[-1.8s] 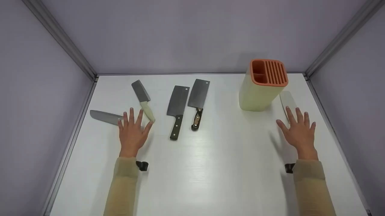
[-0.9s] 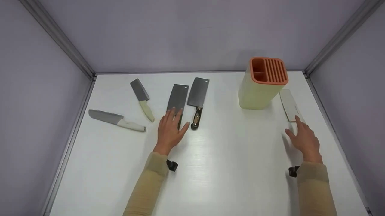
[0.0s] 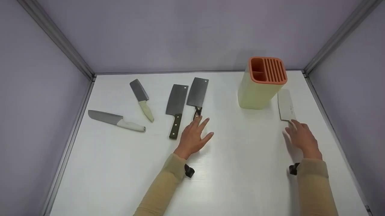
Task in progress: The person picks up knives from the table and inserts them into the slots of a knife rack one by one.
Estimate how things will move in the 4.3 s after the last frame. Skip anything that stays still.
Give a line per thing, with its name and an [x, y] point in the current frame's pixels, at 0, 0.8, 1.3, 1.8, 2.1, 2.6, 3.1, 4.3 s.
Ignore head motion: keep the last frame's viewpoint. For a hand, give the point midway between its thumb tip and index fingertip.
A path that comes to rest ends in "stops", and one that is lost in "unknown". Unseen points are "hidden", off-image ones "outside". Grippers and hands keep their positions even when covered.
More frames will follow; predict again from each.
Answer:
white cleaver with white handle: [287, 112] [276, 111] [274, 110] [272, 110] [272, 111] [276, 111] [271, 116] [288, 88]
left hand: [211, 124] [221, 131] [228, 132] [230, 132] unknown
right hand: [288, 122] [273, 130] [264, 130] [261, 130] [256, 129] [261, 122] [278, 106] [316, 61]

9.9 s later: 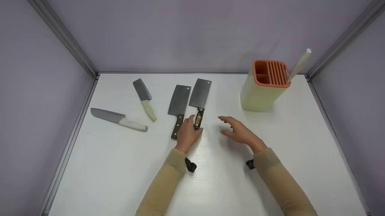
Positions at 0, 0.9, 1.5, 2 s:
left hand: [198, 120] [200, 121] [197, 110] [196, 95]
right hand: [220, 123] [211, 120] [210, 114] [210, 108]

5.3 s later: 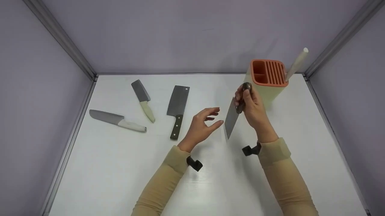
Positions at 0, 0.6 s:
steel cleaver with brown wooden handle: [234, 111] [251, 100]
left hand: [222, 114] [228, 105]
right hand: [241, 92] [259, 77]

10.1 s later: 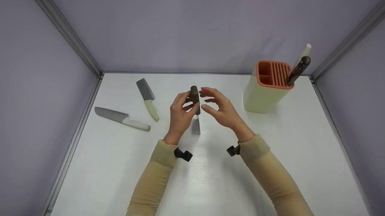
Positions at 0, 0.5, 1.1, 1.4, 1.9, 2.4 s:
large steel cleaver with dark riveted handle: [197, 114] [205, 118] [209, 117] [217, 118] [233, 110] [245, 97]
left hand: [198, 97] [209, 102] [211, 108] [216, 112] [228, 110] [233, 104]
right hand: [202, 97] [204, 98] [210, 95] [219, 91] [234, 84] [256, 73]

